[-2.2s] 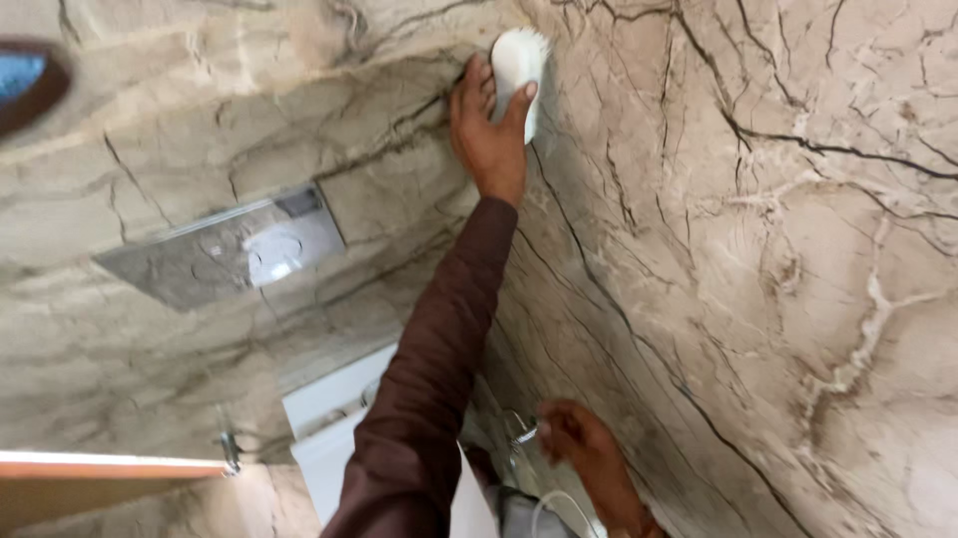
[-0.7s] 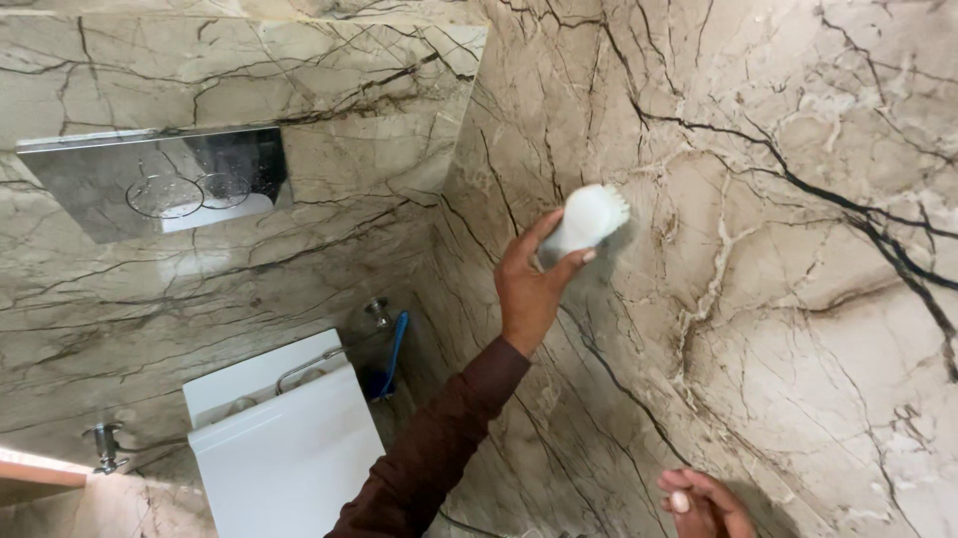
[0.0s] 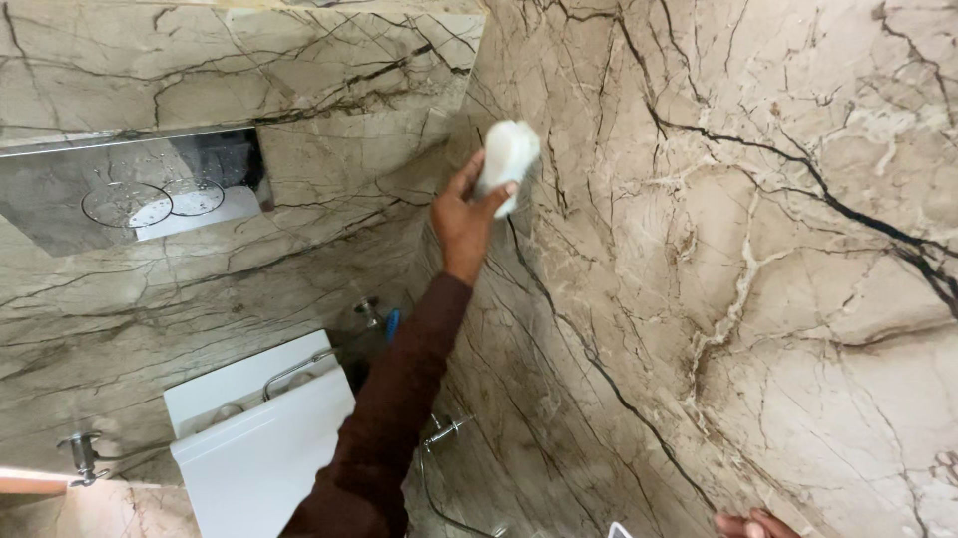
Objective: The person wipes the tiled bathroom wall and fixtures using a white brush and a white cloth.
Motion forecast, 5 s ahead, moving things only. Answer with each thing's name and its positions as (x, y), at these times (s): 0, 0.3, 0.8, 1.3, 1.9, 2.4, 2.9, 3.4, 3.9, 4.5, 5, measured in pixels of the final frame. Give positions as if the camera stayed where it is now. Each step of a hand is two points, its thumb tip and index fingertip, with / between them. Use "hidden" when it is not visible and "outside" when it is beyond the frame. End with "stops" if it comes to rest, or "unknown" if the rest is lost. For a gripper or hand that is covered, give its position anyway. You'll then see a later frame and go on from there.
white scrub brush: (506, 164) (616, 333) (682, 429) (765, 273) (522, 357) (678, 315) (678, 361) (573, 445) (808, 420) (770, 475) (644, 519)
left hand: (510, 188)/(479, 155) (627, 370)/(584, 323) (695, 452)/(648, 374) (720, 254)/(710, 186) (499, 344)/(497, 317) (636, 293)/(646, 235) (633, 341)/(642, 282) (549, 440)/(546, 400) (748, 408)/(757, 335) (720, 466)/(719, 395) (612, 510)/(613, 463)
right hand: (751, 516)/(749, 490) (729, 515)/(742, 503) (662, 481)/(719, 474) (758, 347)/(823, 324) (529, 396)/(535, 366) (683, 385)/(731, 351) (679, 427)/(724, 402) (582, 493)/(601, 462) (833, 511)/(896, 482) outside/(830, 521) outside

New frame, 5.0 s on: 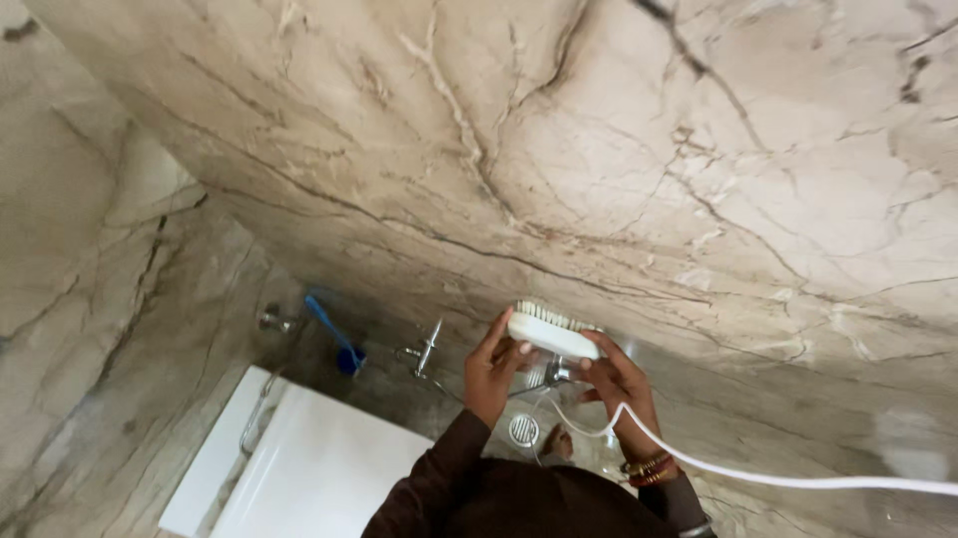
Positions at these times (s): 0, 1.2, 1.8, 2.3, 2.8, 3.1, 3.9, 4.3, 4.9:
white scrub brush: (554, 332) (738, 287) outside (706, 305) outside outside (956, 355) outside (740, 380)
left hand: (526, 345)/(510, 306) (684, 293)/(656, 232) outside (673, 323)/(639, 275) outside outside (901, 365)/(904, 305) outside (706, 393)/(673, 346)
right hand: (586, 363)/(586, 333) (782, 345)/(814, 300) outside (701, 356)/(744, 314) outside outside (922, 392)/outside outside (757, 411)/(780, 379)

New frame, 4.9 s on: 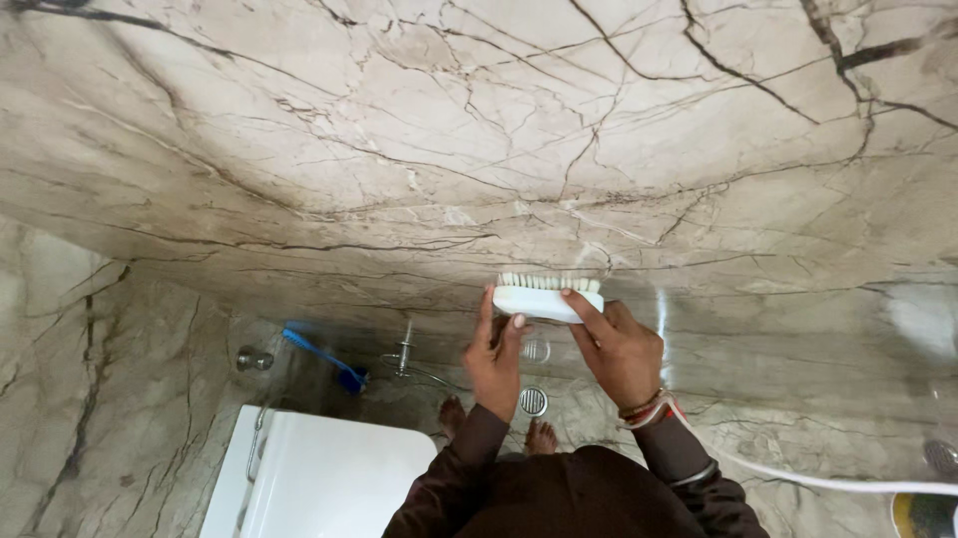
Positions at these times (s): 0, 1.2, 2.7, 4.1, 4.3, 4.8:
white scrub brush: (548, 299) (528, 296) (599, 254) (624, 255) (852, 133) (639, 288)
left hand: (520, 319)/(488, 285) (496, 317)/(469, 284) (553, 278)/(521, 233) (582, 274)/(562, 214) (758, 186)/(757, 76) (597, 311)/(573, 269)
right hand: (576, 323)/(569, 288) (559, 319)/(547, 287) (622, 293)/(651, 244) (642, 291)/(685, 244) (831, 203)/outside (661, 313)/(677, 278)

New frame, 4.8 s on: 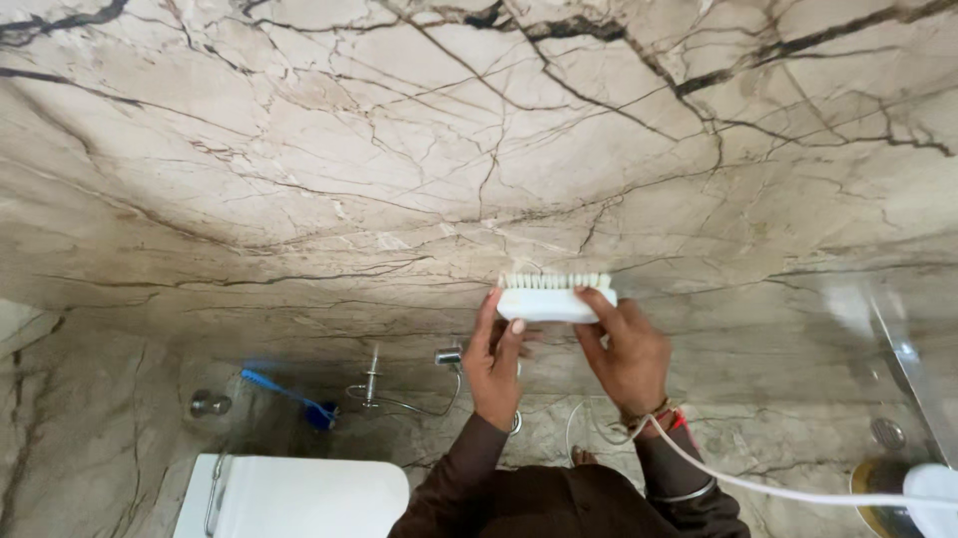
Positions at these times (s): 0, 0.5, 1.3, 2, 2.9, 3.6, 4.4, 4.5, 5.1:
white scrub brush: (555, 299) (649, 307) (694, 305) (820, 253) (712, 330) outside (784, 304) (839, 278) (938, 229)
left hand: (519, 324)/(496, 286) (609, 328)/(577, 290) (657, 329)/(613, 296) (779, 280)/(737, 223) (678, 353)/(644, 319) outside/(939, 122) (745, 326)/(713, 283) (789, 302)/(760, 251) (874, 251)/(849, 191)
right hand: (579, 321)/(586, 287) (678, 337)/(692, 293) (728, 335)/(738, 296) (820, 288)/(874, 245) (739, 354)/(739, 319) outside (799, 331)/(838, 291) (843, 308)/(907, 266) (923, 271)/outside

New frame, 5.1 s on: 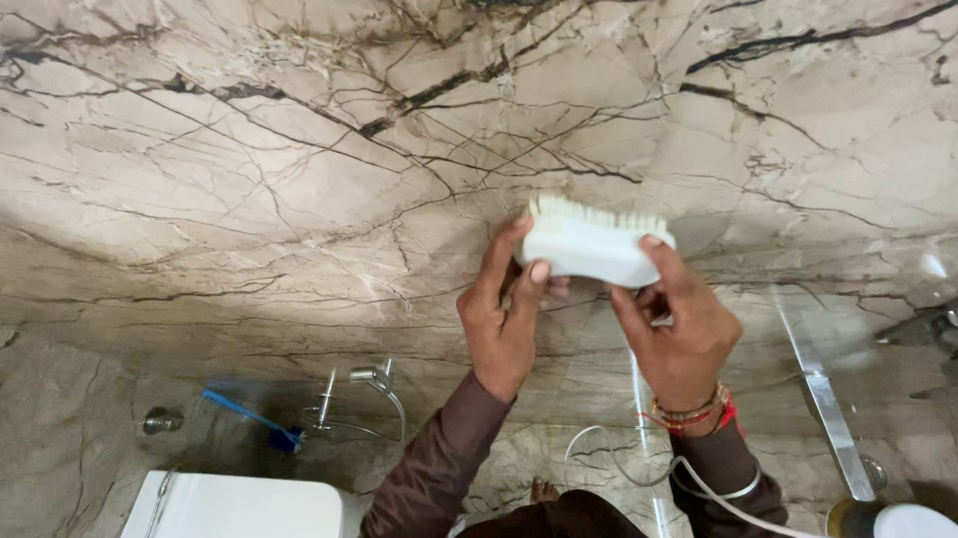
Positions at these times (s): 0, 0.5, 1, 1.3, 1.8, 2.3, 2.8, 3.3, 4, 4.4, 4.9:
white scrub brush: (596, 244) (517, 310) (509, 138) (550, 280) (636, 297) (718, 227) (668, 299) (826, 228) (783, 172) (580, 292) (762, 162)
left hand: (542, 262)/(523, 213) (474, 332)/(455, 298) (432, 180)/(401, 113) (501, 300)/(485, 258) (591, 319)/(581, 275) (684, 243)/(666, 192) (547, 386)/(544, 370) (557, 396)/(554, 387) (565, 398)/(560, 390) (561, 370)/(545, 336) (688, 216)/(685, 177)
right hand: (613, 282)/(649, 236) (543, 339)/(543, 300) (548, 195)/(586, 137) (566, 309)/(584, 276) (642, 322)/(678, 293) (707, 256)/(769, 229) (655, 327)/(706, 310) (755, 265)/(862, 255) (739, 221)/(832, 208) (584, 319)/(599, 308) (744, 210)/(796, 190)

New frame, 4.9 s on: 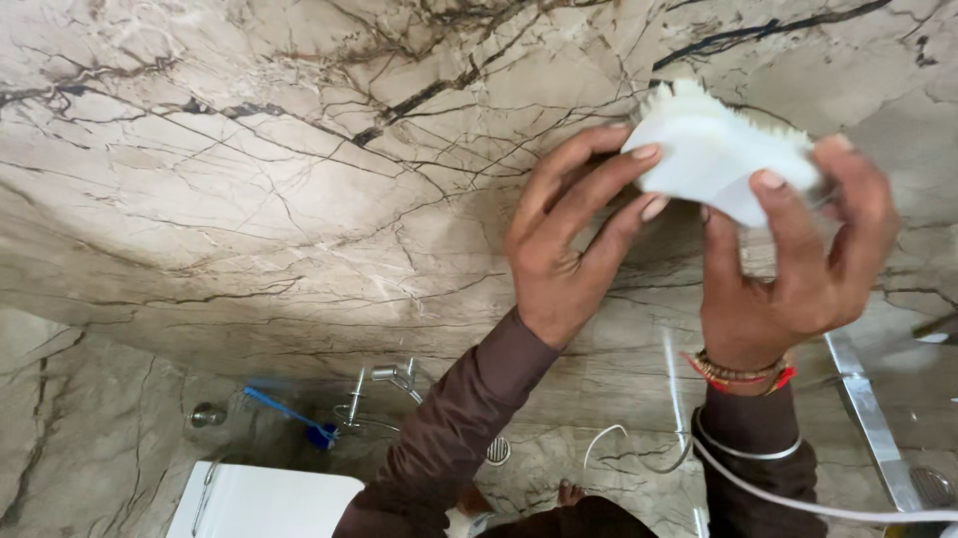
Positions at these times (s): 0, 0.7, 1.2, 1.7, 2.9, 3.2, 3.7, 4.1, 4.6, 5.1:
white scrub brush: (718, 152) (664, 190) (655, 226) (632, 317) (462, 354) (393, 356) (268, 316) (260, 351) (192, 288) (240, 325)
left hand: (649, 208)/(636, 170) (594, 210)/(585, 168) (609, 240)/(616, 197) (599, 333)/(596, 303) (439, 363)/(436, 346) (362, 359)/(365, 342) (231, 325)/(226, 302) (231, 356)/(239, 341) (144, 295)/(131, 266) (206, 334)/(206, 313)
right hand: (714, 201)/(755, 178) (671, 247)/(736, 212) (650, 285)/(718, 261) (638, 347)/(677, 331) (492, 356)/(484, 361) (424, 360)/(420, 360) (309, 326)/(308, 326) (282, 351)/(286, 356) (238, 304)/(254, 300) (271, 332)/(279, 333)

